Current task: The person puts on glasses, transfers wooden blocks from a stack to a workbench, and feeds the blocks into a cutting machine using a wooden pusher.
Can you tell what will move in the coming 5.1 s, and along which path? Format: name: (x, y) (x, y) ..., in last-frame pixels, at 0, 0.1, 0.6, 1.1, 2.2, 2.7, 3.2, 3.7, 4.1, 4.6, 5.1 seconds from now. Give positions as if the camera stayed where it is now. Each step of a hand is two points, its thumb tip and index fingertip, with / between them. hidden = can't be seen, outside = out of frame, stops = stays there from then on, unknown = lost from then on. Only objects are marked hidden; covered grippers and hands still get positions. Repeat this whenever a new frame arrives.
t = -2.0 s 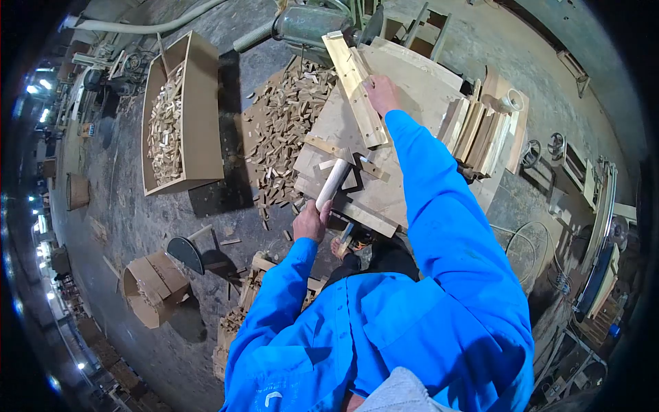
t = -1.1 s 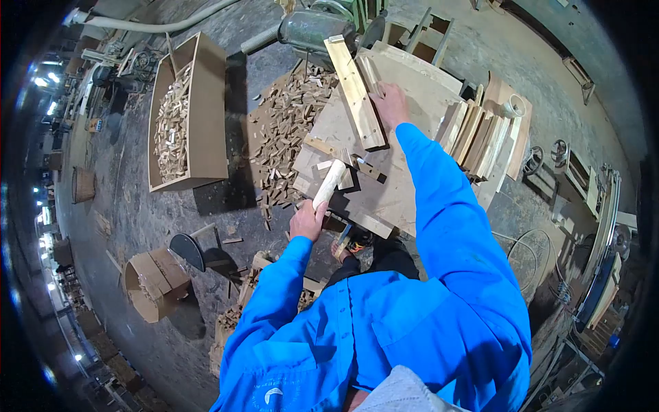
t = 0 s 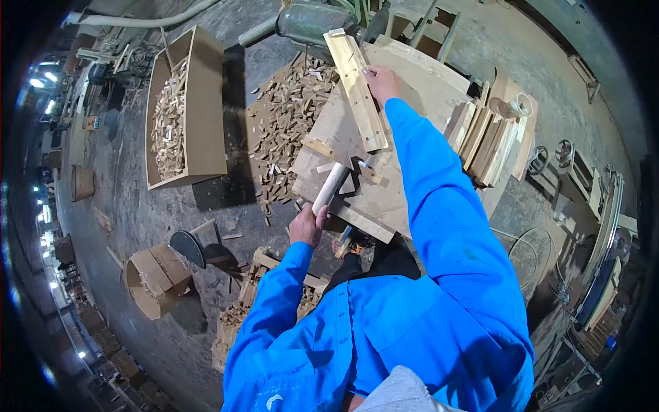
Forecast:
pale wooden pusher handle: (329, 188) (334, 180) (335, 174) (326, 196) (334, 178) (338, 176) (321, 206) (303, 237) (303, 237) (303, 237) (317, 216)
sliding wooden table with fence: (386, 144) (390, 137) (395, 131) (381, 151) (390, 132) (405, 132) (379, 173) stops
light wooden block: (359, 58) (364, 52) (377, 55) (357, 74) (365, 46) (372, 50) (318, 193) (257, 281) (150, 240) hidden hidden
left hand: (326, 207)/(312, 213) (331, 199)/(316, 207) (334, 192)/(320, 199) (320, 217)/(308, 222) (333, 196)/(319, 203) (333, 196)/(320, 200) (308, 220)/(298, 212) (258, 280)/(264, 276) (157, 247)/(163, 236) (271, 244)/(267, 235) (313, 236)/(302, 238)
right hand: (365, 71)/(365, 69) (369, 65)/(369, 63) (382, 59)/(385, 59) (361, 84)/(366, 83) (364, 52)/(367, 54) (368, 57)/(373, 55) (326, 201)/(326, 191) (323, 254)/(321, 233) (343, 254)/(343, 229) (348, 255)/(347, 233) (431, 184)/(448, 172)

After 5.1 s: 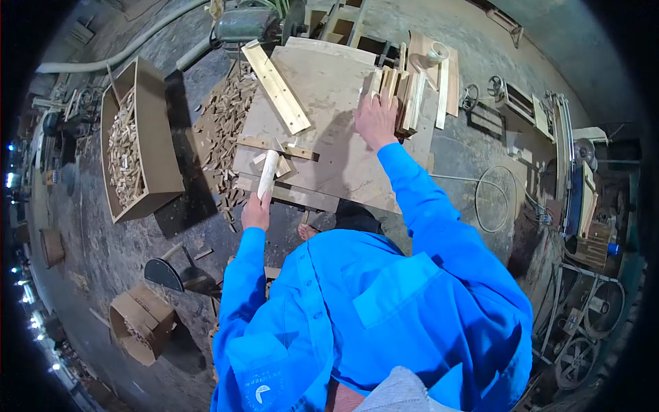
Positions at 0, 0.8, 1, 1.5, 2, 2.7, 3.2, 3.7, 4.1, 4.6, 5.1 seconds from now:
pale wooden pusher handle: (268, 175) (266, 175) (266, 176) (268, 171) (276, 144) (277, 137) (270, 166) (271, 164) (277, 138) (278, 136) (273, 158)
sliding wooden table with fence: (319, 129) (319, 129) (319, 129) (310, 122) (318, 98) (320, 90) (309, 114) (310, 111) (317, 88) (318, 84) (309, 104)
light wooden block: (375, 85) (299, 79) (279, 75) (274, 60) (283, 40) (292, 38) (273, 53) (273, 47) (282, 32) (291, 37) (279, 52)
left hand: (268, 192)/(259, 201) (266, 191)/(257, 199) (266, 192)/(257, 201) (267, 186)/(259, 196) (276, 157)/(265, 168) (278, 150)/(267, 161) (269, 181)/(260, 191) (271, 178)/(260, 189) (277, 151)/(266, 163) (278, 149)/(268, 161) (272, 173)/(261, 183)
right hand: (358, 111)/(370, 97) (304, 99)/(310, 95) (285, 88)/(291, 86) (278, 73)/(281, 69) (287, 50)/(290, 49) (300, 45)/(303, 41) (281, 64)/(282, 62) (279, 56)/(280, 55) (287, 39)/(288, 40) (296, 35)/(298, 36) (286, 59)/(288, 56)

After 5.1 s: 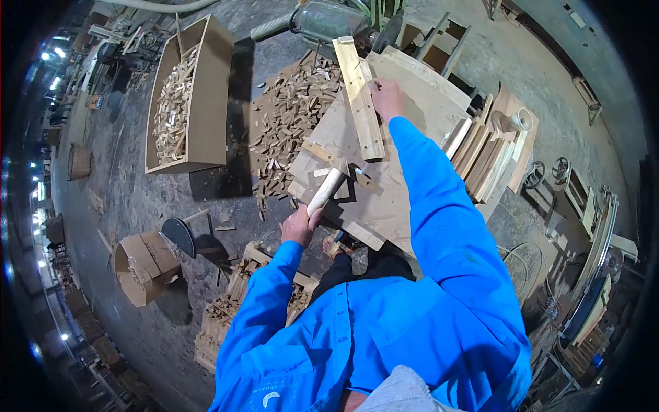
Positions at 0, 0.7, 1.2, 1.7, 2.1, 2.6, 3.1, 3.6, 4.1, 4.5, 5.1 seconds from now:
pale wooden pusher handle: (326, 192) (323, 198) (338, 173) (337, 172) (318, 195) (292, 236) (292, 236) (313, 218) (314, 213) stops
sliding wooden table with fence: (383, 151) (378, 154) (399, 129) (399, 136) (378, 180) (378, 180) (378, 180) (378, 180) (378, 180) (378, 180) (371, 173)
light wooden block: (367, 74) (361, 66) (377, 49) (383, 56) (326, 160) (252, 258) hidden hidden hidden hidden hidden
whitish wooden block: (457, 137) (457, 137) (457, 137) (457, 137) (457, 137) (457, 137) (457, 137) (452, 161) (427, 154) (399, 120) (360, 90)
left hand: (321, 210)/(307, 214) (318, 216)/(303, 220) (334, 190)/(319, 195) (335, 189)/(321, 194) (319, 204)/(308, 199) (246, 258)/(254, 255) (160, 211)/(163, 200) (303, 232)/(297, 227) (310, 228)/(298, 232) stops
right hand: (372, 86)/(375, 82) (362, 73)/(367, 76) (377, 55)/(380, 57) (380, 60)/(386, 63) (335, 171)/(337, 164) (323, 246)/(324, 221) (352, 245)/(355, 221) (421, 186)/(432, 175) (396, 174)/(412, 164) (391, 148)/(398, 145) (360, 111)/(367, 107)

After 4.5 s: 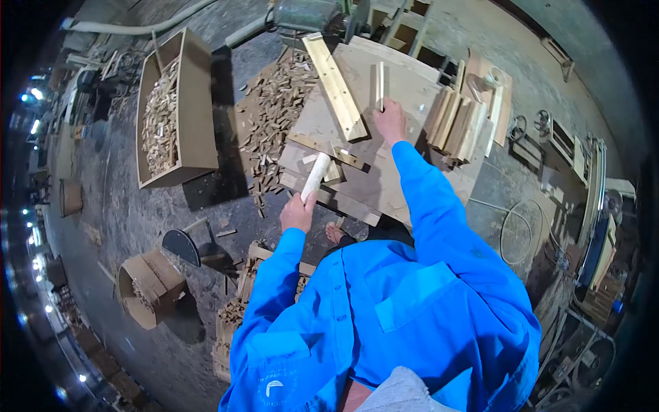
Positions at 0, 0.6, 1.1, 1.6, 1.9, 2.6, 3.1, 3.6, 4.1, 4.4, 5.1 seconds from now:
pale wooden pusher handle: (314, 178) (315, 175) (325, 155) (336, 130) (332, 139) (317, 172) (324, 158) (333, 133) (324, 155) (319, 169) (321, 169)
sliding wooden table with fence: (369, 136) (364, 130) (375, 109) (386, 87) (385, 94) (366, 122) (374, 110) (385, 89) (376, 107) (368, 119) (370, 119)
whitish wooden block: (380, 84) (345, 69) (347, 57) (351, 45) (352, 54) (340, 59) (340, 51) (346, 45) (345, 57) (344, 66) (338, 53)
left hand: (314, 193)/(302, 203) (315, 191)/(303, 201) (324, 171)/(311, 182) (336, 144)/(322, 157) (332, 154)/(318, 166) (316, 187)/(304, 197) (324, 172)/(310, 183) (335, 146)/(321, 159) (324, 169)/(311, 178) (318, 183)/(306, 192) (319, 182)/(307, 193)
right hand: (377, 110)/(384, 107) (344, 82)/(349, 78) (353, 64)/(358, 62) (362, 46)/(367, 46) (371, 55)/(374, 53) (344, 65)/(345, 64) (350, 52)/(350, 52) (361, 35)/(359, 36) (356, 57)/(362, 54) (351, 67)/(353, 69) (341, 52)/(344, 55)

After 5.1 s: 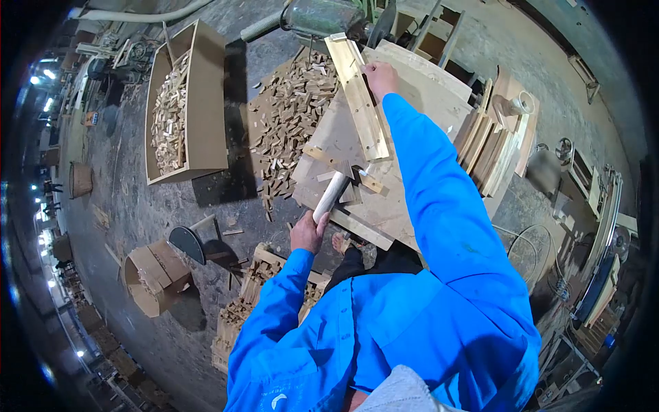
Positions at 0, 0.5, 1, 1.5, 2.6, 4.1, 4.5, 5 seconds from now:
pale wooden pusher handle: (331, 197) (343, 168) (339, 178) (316, 218) stops
sliding wooden table with fence: (388, 151) (404, 122) (408, 140) (391, 168) stops
whitish wooden block: (358, 57) (374, 37) (386, 58) (271, 250) hidden hidden hidden hidden
left hand: (327, 214)/(314, 222) (344, 184)/(329, 192) (341, 191)/(327, 198) (279, 246)/(282, 241) (204, 234)/(210, 231) (316, 233)/(308, 234) stops
right hand: (362, 67)/(365, 70) (377, 44)/(381, 49) (386, 66)/(389, 67) (303, 252)/(299, 237) (349, 234)/(352, 208) (443, 168)/(456, 150) (450, 175)/(456, 157) (472, 169)/(478, 156)

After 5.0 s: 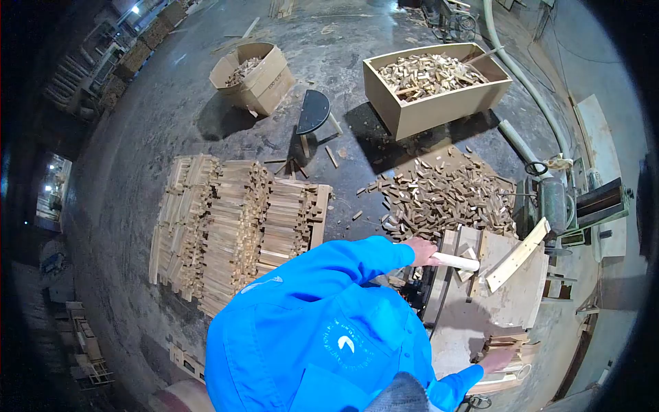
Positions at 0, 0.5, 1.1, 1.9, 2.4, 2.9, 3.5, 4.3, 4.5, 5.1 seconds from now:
pale wooden pusher handle: (448, 260) (458, 262) (459, 262) (472, 265) (486, 268) (466, 264) (455, 262) (483, 266) (483, 266) (464, 263)
sliding wooden table with fence: (490, 301) (490, 301) (490, 301) (510, 294) (521, 296) (505, 295) (498, 292) (520, 296) (519, 296) (504, 294)
tan wooden block: (505, 347) (521, 284) (530, 261) (542, 259) (549, 263) (538, 262) (537, 250) (551, 259) (550, 260) (539, 257)
left hand: (439, 264)/(428, 255) (442, 265)/(433, 256) (442, 264)/(431, 254) (456, 266)/(448, 257) (471, 270)/(461, 261) (449, 265)/(440, 256) (438, 264)/(427, 254) (470, 268)/(460, 259) (469, 269)/(458, 259) (447, 265)/(437, 256)
right hand: (504, 349)/(511, 349) (509, 302)/(517, 296) (516, 273)/(519, 276) (531, 266)/(531, 270) (540, 269)/(539, 273) (527, 271)/(528, 272) (529, 259)/(529, 259) (548, 263)/(546, 263) (547, 267)/(545, 266) (534, 261)/(534, 264)

